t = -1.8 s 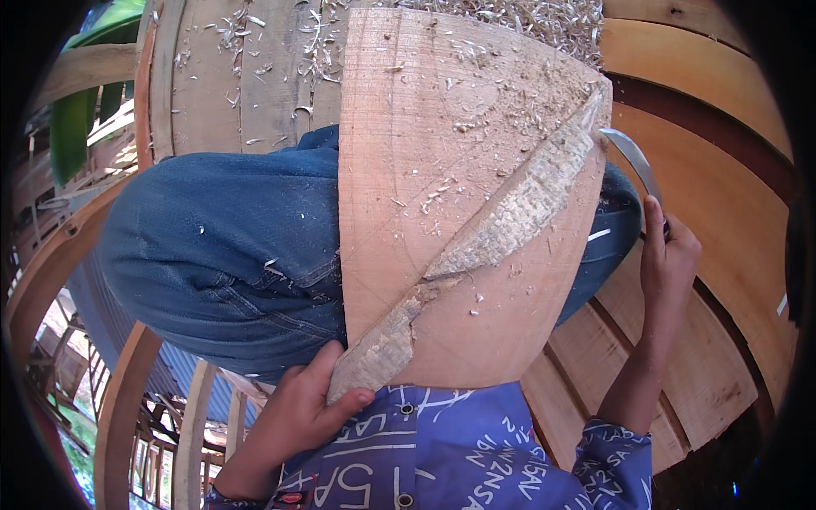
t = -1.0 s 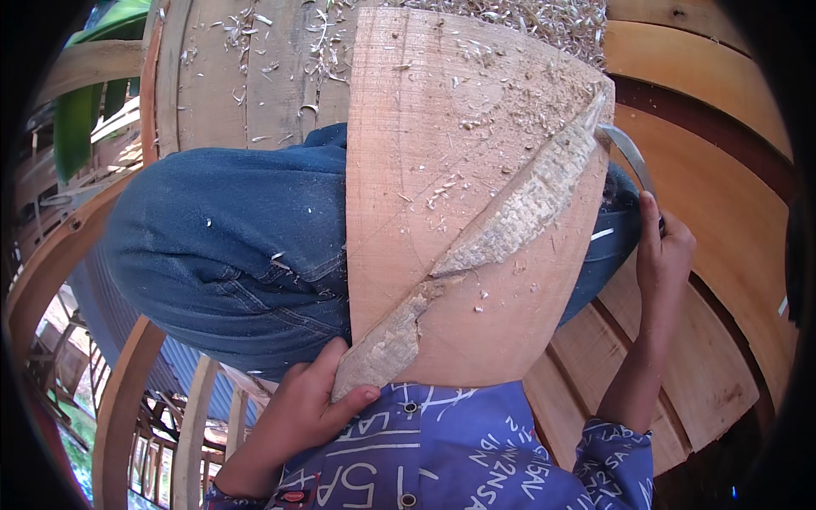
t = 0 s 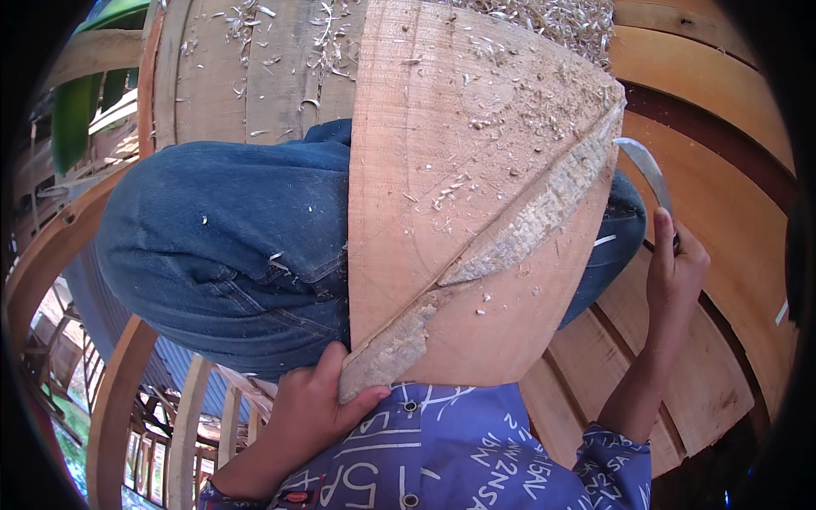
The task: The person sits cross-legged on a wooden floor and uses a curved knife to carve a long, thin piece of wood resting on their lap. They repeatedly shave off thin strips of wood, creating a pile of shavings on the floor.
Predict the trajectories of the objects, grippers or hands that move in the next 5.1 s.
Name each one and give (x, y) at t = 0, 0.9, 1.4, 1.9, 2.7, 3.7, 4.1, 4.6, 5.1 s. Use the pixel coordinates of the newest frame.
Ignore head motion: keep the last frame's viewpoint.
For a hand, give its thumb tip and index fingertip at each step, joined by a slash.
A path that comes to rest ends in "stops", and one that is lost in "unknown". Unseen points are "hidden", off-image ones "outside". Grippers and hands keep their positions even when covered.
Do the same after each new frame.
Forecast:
curved carving knife: (654, 178) (528, 243) (601, 168) (599, 209) (539, 229) (637, 191) (531, 229) (536, 223) (613, 193)
long thin pointed piece of wood: (482, 254) (479, 264) (469, 247) (439, 274) (409, 275) (407, 279) (406, 275) (407, 275) (414, 279)
left hand: (387, 389)/(345, 364) (385, 390)/(343, 365) (386, 385)/(340, 373) (326, 376)/(292, 381) (312, 390)/(291, 394) (316, 392)/(293, 391) (314, 392)/(291, 392) (320, 396)/(295, 390) (323, 395)/(299, 386)
right hand: (625, 215)/(648, 246) (573, 237)/(606, 255) (613, 199)/(631, 232) (592, 247)/(596, 279) (542, 256)/(579, 283) (618, 212)/(622, 241) (537, 258)/(567, 284) (541, 251)/(578, 276) (602, 228)/(614, 262)

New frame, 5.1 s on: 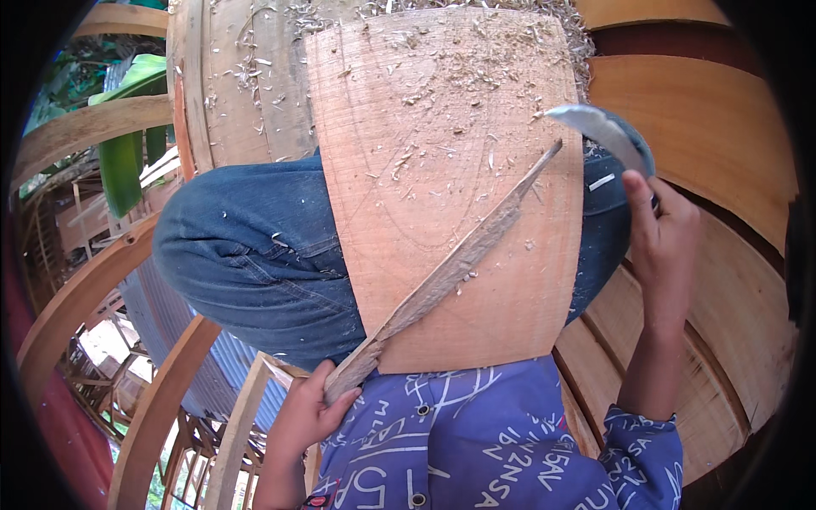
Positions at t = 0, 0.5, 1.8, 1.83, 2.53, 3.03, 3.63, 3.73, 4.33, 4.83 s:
curved carving knife: (615, 140) (556, 177) (567, 186) (567, 186) (558, 225) (562, 198) (627, 153) (563, 214) (575, 172) (581, 166)
long thin pointed piece of wood: (446, 274) (446, 275) (456, 285) (456, 286) (462, 293) (458, 289) (462, 282) stops
right hand: (611, 178)/(640, 218) (575, 188)/(617, 217) (579, 217)/(626, 238) (579, 217)/(627, 238) (568, 248)/(592, 289) (574, 224)/(615, 251) (629, 187)/(641, 232) (579, 235)/(605, 273) (581, 202)/(624, 224) (584, 191)/(627, 208)

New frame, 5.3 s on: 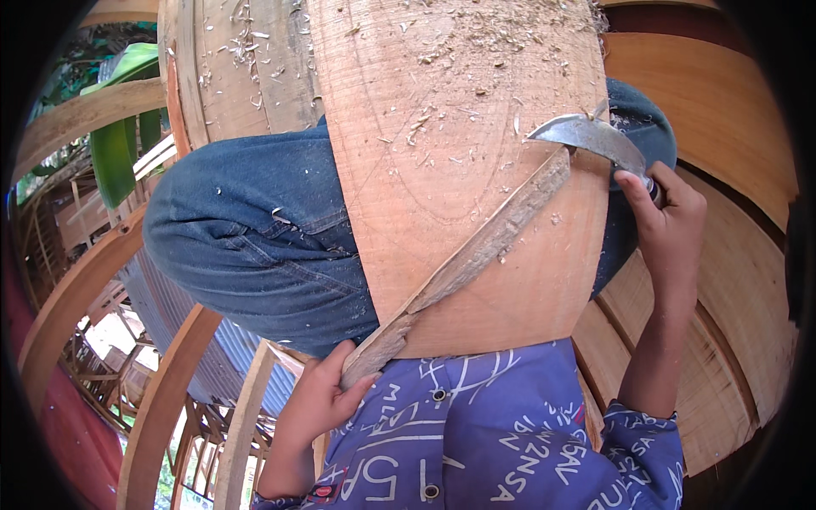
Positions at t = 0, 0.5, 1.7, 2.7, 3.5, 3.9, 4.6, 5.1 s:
curved carving knife: (608, 143) (600, 159) (596, 170) (559, 183) (643, 148) (562, 191) (542, 213) (539, 207)
long thin pointed piece of wood: (472, 254) (466, 258) (421, 219) (421, 233) (408, 232) (405, 238) (437, 253) (445, 246)
left hand: (375, 377)/(357, 364) (360, 371)/(341, 368) (356, 353)/(346, 347) (356, 352)/(349, 337) (362, 359)/(348, 338) (368, 366)/(323, 347) (378, 368)/(330, 352) (379, 365)/(334, 351)
right hand: (617, 173)/(645, 197) (615, 258)/(616, 213) (605, 243)/(606, 233) (582, 213)/(616, 228) (643, 181)/(652, 216) (581, 219)/(603, 243) (561, 239)/(603, 255) (554, 236)/(596, 252)

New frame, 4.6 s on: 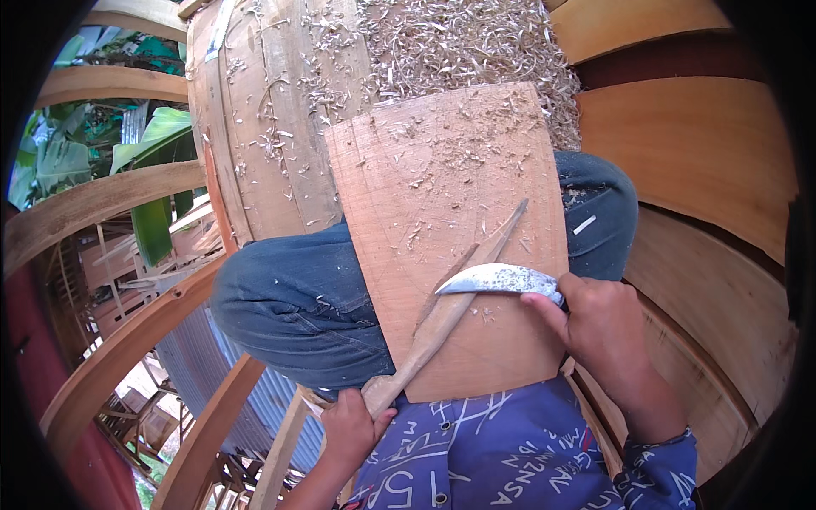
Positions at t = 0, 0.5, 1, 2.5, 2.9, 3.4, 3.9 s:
curved carving knife: (515, 280) (513, 275) (597, 170) (589, 188) (512, 287) (525, 251) (480, 284)
long thin pointed piece of wood: (445, 315) (450, 309) (456, 298) (474, 287) (472, 279) (460, 281) (454, 301)
left hand: (399, 412)/(358, 400) (400, 409)/(361, 398) (400, 407)/(365, 397) (421, 397)/(388, 381) (419, 394)/(389, 379) (423, 384)/(393, 371) (421, 388)/(394, 375)
right hand: (529, 299)/(572, 305) (524, 297)/(567, 304) (604, 194)/(630, 229) (585, 216)/(628, 241) (511, 308)/(564, 289) (525, 270)/(584, 263) (485, 306)/(546, 295)

